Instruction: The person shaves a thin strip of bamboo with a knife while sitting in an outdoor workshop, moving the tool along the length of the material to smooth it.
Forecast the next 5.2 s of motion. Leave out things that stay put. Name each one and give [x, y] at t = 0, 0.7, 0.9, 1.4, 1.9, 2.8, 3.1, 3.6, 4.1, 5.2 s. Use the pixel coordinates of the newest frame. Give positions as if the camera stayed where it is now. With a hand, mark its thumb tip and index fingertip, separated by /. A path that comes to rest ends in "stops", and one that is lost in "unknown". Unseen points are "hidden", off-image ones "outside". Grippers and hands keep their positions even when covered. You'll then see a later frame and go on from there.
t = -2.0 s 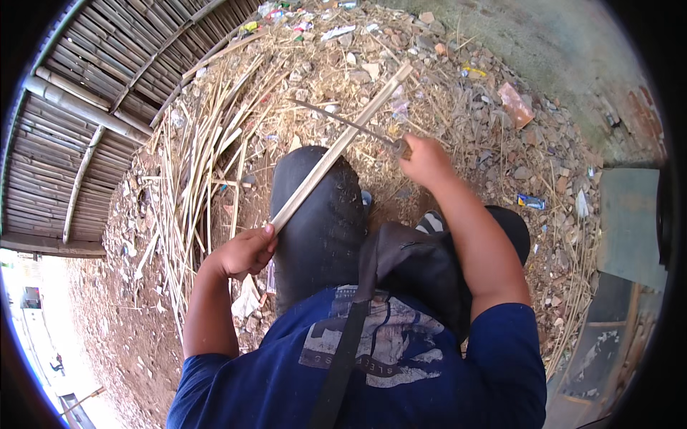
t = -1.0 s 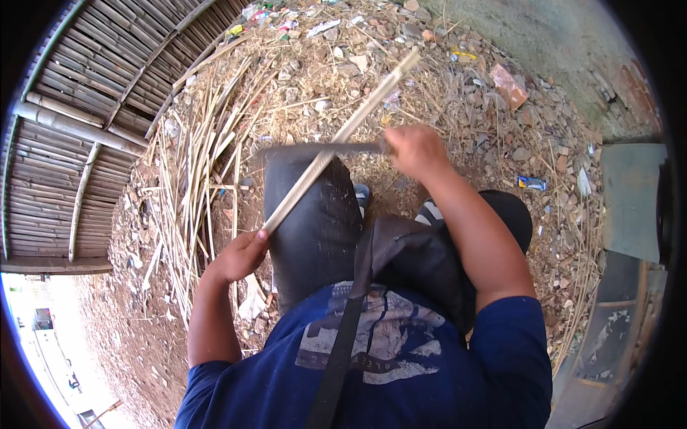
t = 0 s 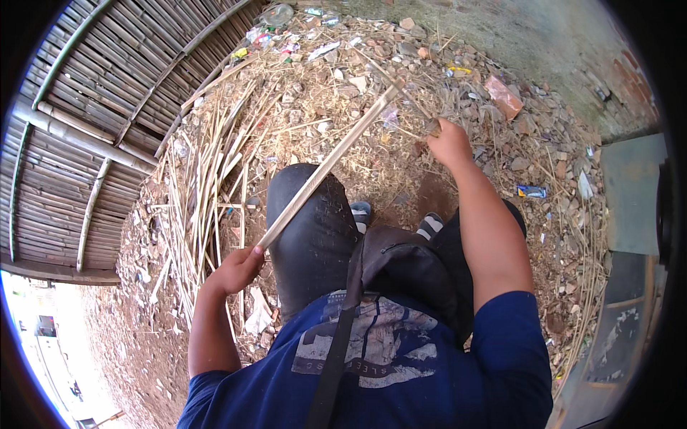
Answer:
long knife: [399, 90] [376, 110] [327, 150] [358, 115] [381, 121] [333, 156] [347, 131] [387, 122] [345, 149] [358, 152]
pale bamboo strip: [328, 164] [334, 165] [328, 164] [328, 158] [335, 168] [346, 171] [340, 166] [338, 165] [333, 170] [358, 158]
left hand: [261, 247]/[259, 269] [272, 247]/[256, 250] [275, 254]/[259, 255] [273, 246]/[260, 254] [267, 247]/[256, 253] [270, 251]/[261, 258] [267, 250]/[257, 259] [269, 249]/[259, 259] [272, 256]/[267, 272] [293, 232]/[286, 244]
right hand: [429, 135]/[432, 126] [406, 146]/[409, 137] [388, 163]/[391, 154] [399, 159]/[398, 150] [421, 145]/[421, 136] [399, 160]/[401, 149] [399, 159]/[400, 145] [414, 157]/[418, 151] [402, 166]/[405, 149] [408, 161]/[409, 145]

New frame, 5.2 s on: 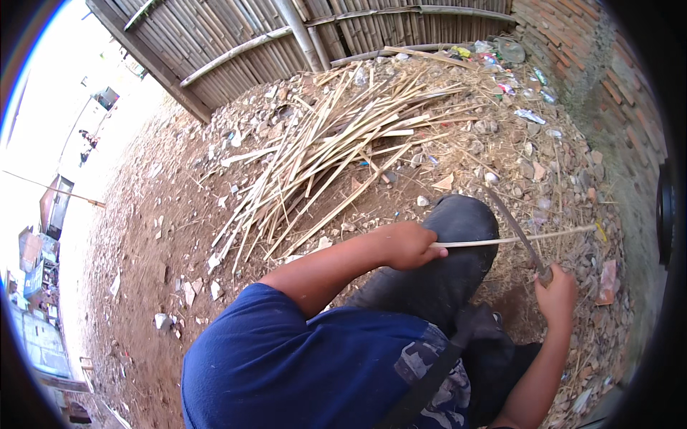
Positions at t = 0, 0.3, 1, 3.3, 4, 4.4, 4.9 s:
long knife: [521, 236] [537, 239] [529, 232] [593, 298] [569, 308] [570, 306] [579, 290]
pale bamboo strip: [515, 239] [508, 240] [498, 229] [335, 137] stops
tan bamboo strip: [349, 199] [349, 199] [349, 199] [349, 199] [349, 199] [359, 131] [365, 104]
left hand: [446, 252]/[423, 249] [441, 251]/[421, 247] [430, 247]/[413, 240] [341, 224]/[329, 214] [333, 209]/[323, 205] [333, 221]/[329, 216] [350, 217]/[351, 210]
right hand: [542, 278]/[551, 268] [549, 273]/[558, 267] [535, 274]/[540, 266] [577, 340]/[579, 345] [564, 345]/[570, 345] [563, 345]/[569, 345] [573, 329]/[581, 330]

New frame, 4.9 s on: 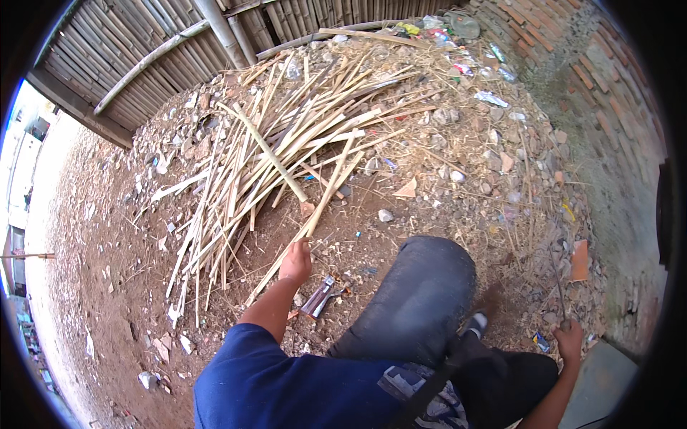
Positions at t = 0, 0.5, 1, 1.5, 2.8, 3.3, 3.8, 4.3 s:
long knife: [560, 292] [541, 243] [501, 274] [488, 276] [478, 263] [499, 257] [507, 257] [496, 261]
tan bamboo strip: [330, 188] [393, 185] [541, 257] [506, 295] [502, 291] [499, 293] [504, 292] [505, 292]
left hand: [306, 251]/[305, 242] [317, 236]/[311, 244] [434, 314]/[420, 326] [409, 335]/[390, 330] [395, 329]/[374, 327] [394, 326]/[375, 326] [399, 328]/[379, 328] [402, 325]/[389, 322]
right hand: [557, 330]/[564, 329] [552, 292]/[563, 288] [526, 306]/[533, 298] [508, 309]/[514, 300] [506, 301]/[511, 290] [513, 297]/[518, 289] [518, 302]/[522, 294] [514, 305]/[518, 295]

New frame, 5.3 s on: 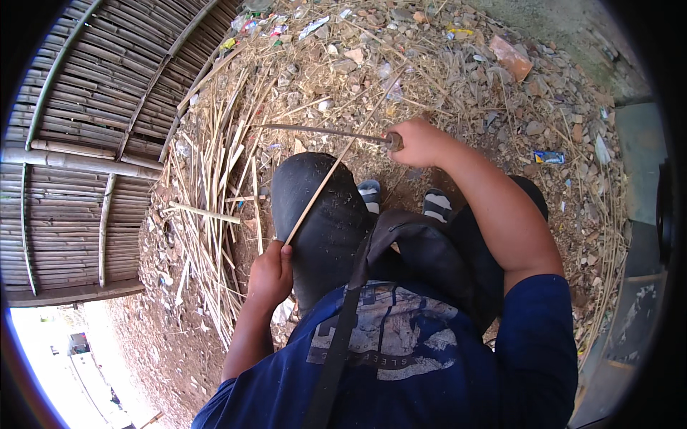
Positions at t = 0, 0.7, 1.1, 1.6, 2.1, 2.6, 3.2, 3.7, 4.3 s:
long knife: [327, 132] [340, 129] [339, 129] [345, 132] [374, 101] [377, 95] [342, 160] [364, 130] [368, 104]
right hand: [394, 154]/[393, 146] [404, 151]/[403, 143] [402, 153]/[400, 143] [409, 142]/[409, 133] [424, 130]/[426, 119] [422, 124]/[422, 118] [412, 150]/[411, 140] [409, 153]/[412, 140] [412, 137]/[418, 126]

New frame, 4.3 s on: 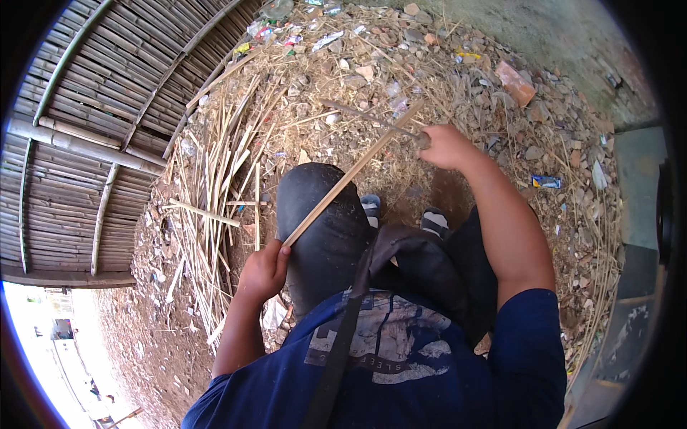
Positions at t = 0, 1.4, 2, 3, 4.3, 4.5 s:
long knife: [378, 120] [362, 149] [380, 149] [408, 116] [376, 136] [379, 133]
tan bamboo strip: [352, 172] [356, 173] [357, 172] [360, 178] [349, 157] [349, 155]
right hand: [417, 155]/[424, 146] [416, 173]/[419, 158] [419, 171]/[425, 158] [440, 152]/[448, 139] [409, 170]/[413, 155] [412, 166]/[418, 154]

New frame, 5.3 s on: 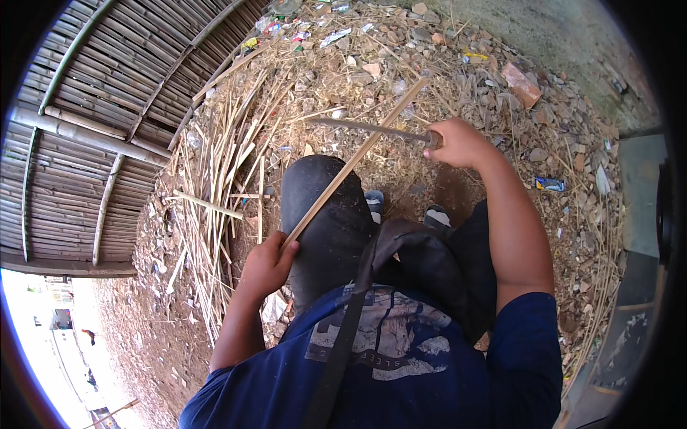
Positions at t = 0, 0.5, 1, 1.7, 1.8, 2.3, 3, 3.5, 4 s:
long knife: [376, 129] [446, 51] [454, 61] [455, 61] [454, 59] [455, 59] [447, 39] [421, 61] [365, 124]
tan bamboo strip: [354, 160] [367, 159] [356, 168] [346, 178] [347, 176] [347, 175] [349, 173] [333, 144] [347, 151]
left hand: [293, 244]/[285, 247] [296, 246]/[286, 246] [282, 240]/[268, 214] [180, 185]/[159, 163] [181, 184]/[161, 163] [183, 177]/[169, 158] [239, 229]/[230, 208] [276, 255]/[274, 263] [277, 252]/[278, 252]
right hand: [429, 155]/[440, 145] [441, 107]/[451, 109] [436, 102]/[447, 105] [436, 101]/[449, 108] [436, 101]/[448, 107] [436, 100]/[449, 104] [432, 96]/[444, 101] [433, 111]/[446, 111] [414, 156]/[420, 149]

